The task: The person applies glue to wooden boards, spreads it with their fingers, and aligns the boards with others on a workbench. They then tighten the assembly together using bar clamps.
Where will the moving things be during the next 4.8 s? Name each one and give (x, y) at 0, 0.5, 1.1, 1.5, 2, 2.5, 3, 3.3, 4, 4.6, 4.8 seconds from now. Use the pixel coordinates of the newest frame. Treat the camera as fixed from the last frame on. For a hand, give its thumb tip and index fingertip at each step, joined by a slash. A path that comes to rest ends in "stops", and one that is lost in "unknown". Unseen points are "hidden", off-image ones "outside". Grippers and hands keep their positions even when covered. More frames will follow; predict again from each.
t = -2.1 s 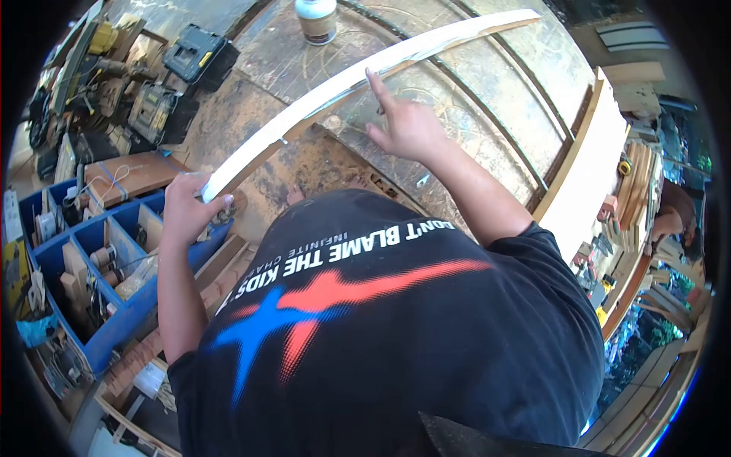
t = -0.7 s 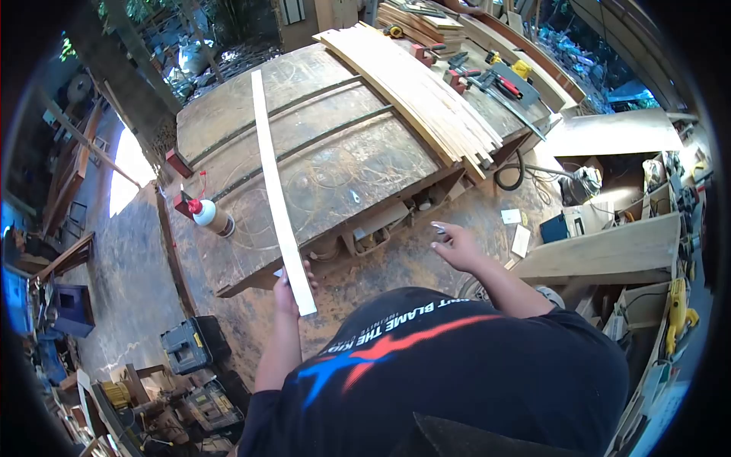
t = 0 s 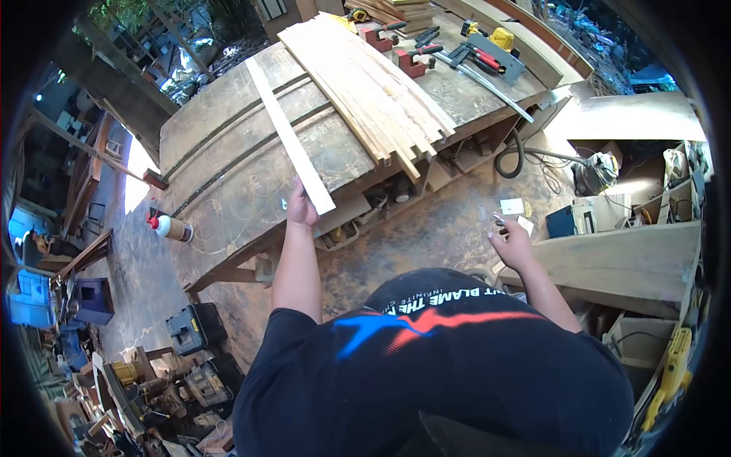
long pale wooden strip: (286, 131) (321, 108) (327, 102) (326, 102) (322, 97) stops
white glue bottle with red cap: (174, 228) (174, 228) (174, 228) (174, 228) (174, 228) (174, 228) (174, 228) (174, 228) (174, 222) (426, 73) (463, 81)
left hand: (295, 178)/(314, 172) (341, 147)/(343, 143) (357, 143)/(348, 138) (356, 141)/(348, 137) (343, 145)/(333, 148) (298, 106)/(295, 109) (301, 107)/(295, 101) (267, 142)/(259, 132) (181, 211)/(163, 222) (437, 94)/(424, 63) (459, 95)/(449, 58)
right hand: (490, 238)/(495, 216) (522, 242)/(527, 224) (517, 245)/(522, 229) (514, 244)/(518, 228) (513, 242)/(518, 227) (462, 140)/(467, 124) (349, 66)/(355, 54) (329, 86)/(328, 73) (442, 106)/(443, 85) (432, 96)/(464, 48) (452, 95)/(485, 56)

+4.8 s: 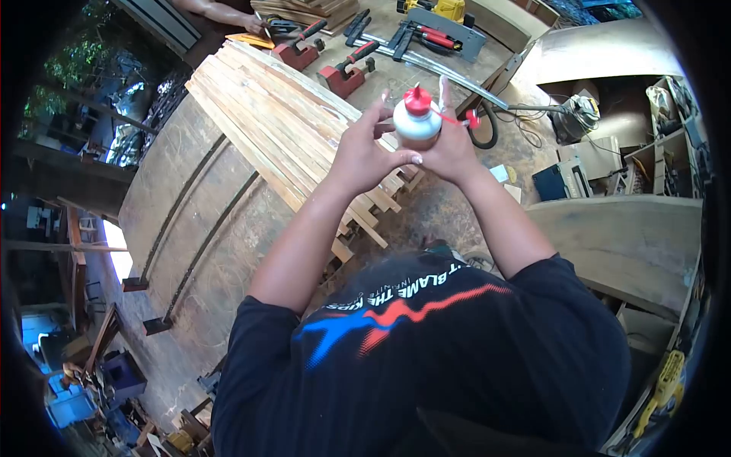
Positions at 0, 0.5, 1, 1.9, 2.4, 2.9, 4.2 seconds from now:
white glue bottle with red cap: (417, 121) (423, 62) (425, 53) stops
long bar clamp with red jaw: (238, 197) (238, 197) (238, 197) (244, 204) (248, 207) (251, 206) (273, 234)
left hand: (416, 156)/(390, 95) (291, 259)/(277, 258) (299, 325)/(292, 328) (233, 216)/(228, 223) (240, 220)/(234, 229) (242, 223)/(237, 232) (261, 252)/(255, 255)
right hand: (405, 146)/(443, 75) (416, 76)/(440, 45) (413, 66)/(443, 38) (360, 90)/(351, 64) (349, 91)/(353, 76) (357, 94)/(338, 67) (392, 118)/(377, 89)

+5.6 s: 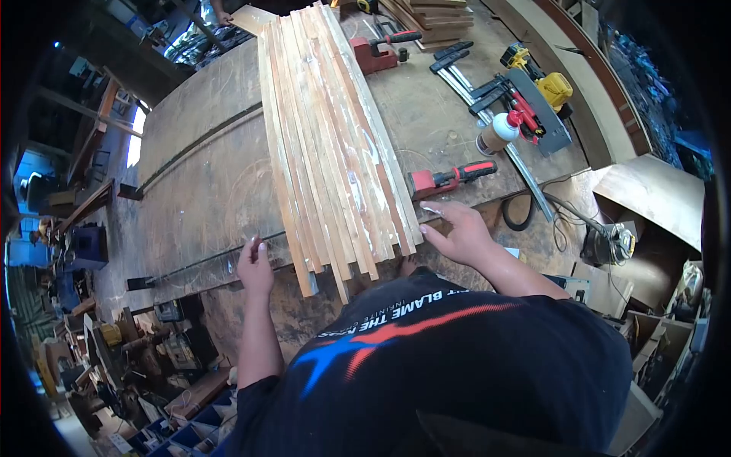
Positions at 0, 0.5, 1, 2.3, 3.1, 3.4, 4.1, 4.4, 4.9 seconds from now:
left hand: (260, 247)/(254, 236) (220, 260)/(209, 247) (211, 285)/(207, 280) (272, 248)/(269, 228) (288, 244)/(287, 226) (270, 230)/(270, 213) (268, 223)/(266, 197) (279, 232)/(271, 211) (292, 286)/(280, 268)
right hand: (427, 226)/(427, 202) (399, 147)/(406, 123) (325, 240)/(339, 208) (376, 138)/(407, 127) (370, 149)/(399, 132) (380, 225)/(398, 209) (390, 274)/(408, 257) (446, 292)/(462, 277) (445, 295)/(456, 270)

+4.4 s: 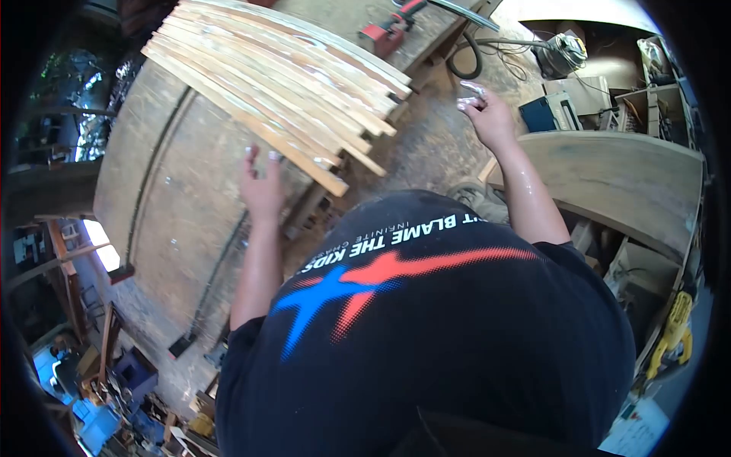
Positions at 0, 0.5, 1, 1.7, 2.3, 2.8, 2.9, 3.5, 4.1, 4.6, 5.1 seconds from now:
long bar clamp with red jaw: (238, 228) (238, 228) (238, 228) (238, 228) (238, 228) (247, 213) stops
left hand: (273, 155)/(253, 146) (320, 192)/(297, 187) (288, 162)/(265, 158) (287, 153)/(263, 147) (291, 151)/(264, 146) (278, 159)/(272, 168) (282, 157)/(273, 166) (283, 155)/(272, 165) (283, 155)/(274, 171) (276, 154)/(272, 172) (276, 153)/(272, 172)
right hand: (461, 107)/(464, 88) (461, 114)/(455, 87) (414, 104)/(390, 77) (408, 100)/(382, 48) (410, 99)/(385, 49) (301, 1)/outside (292, 3)/outside (322, 23)/(330, 21) (315, 22)/(317, 11) (318, 26)/(324, 16) (320, 42)/(316, 12)

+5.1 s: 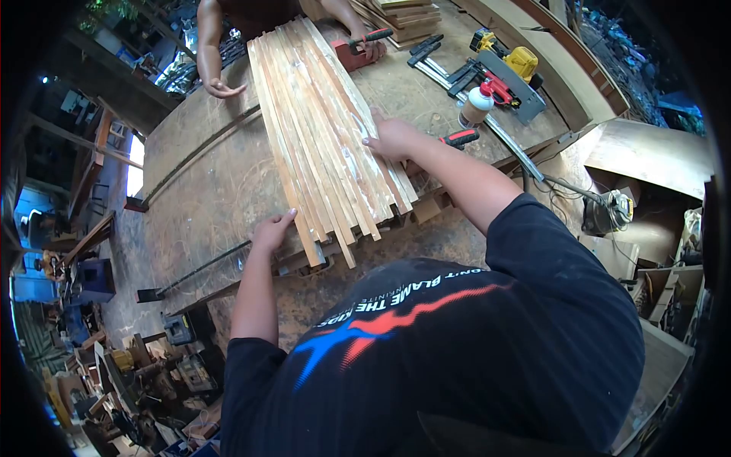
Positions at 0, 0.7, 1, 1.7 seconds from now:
right hand: (366, 140)/(378, 108) (368, 142)/(379, 113) (413, 177)/(396, 141) (417, 168)/(410, 154)

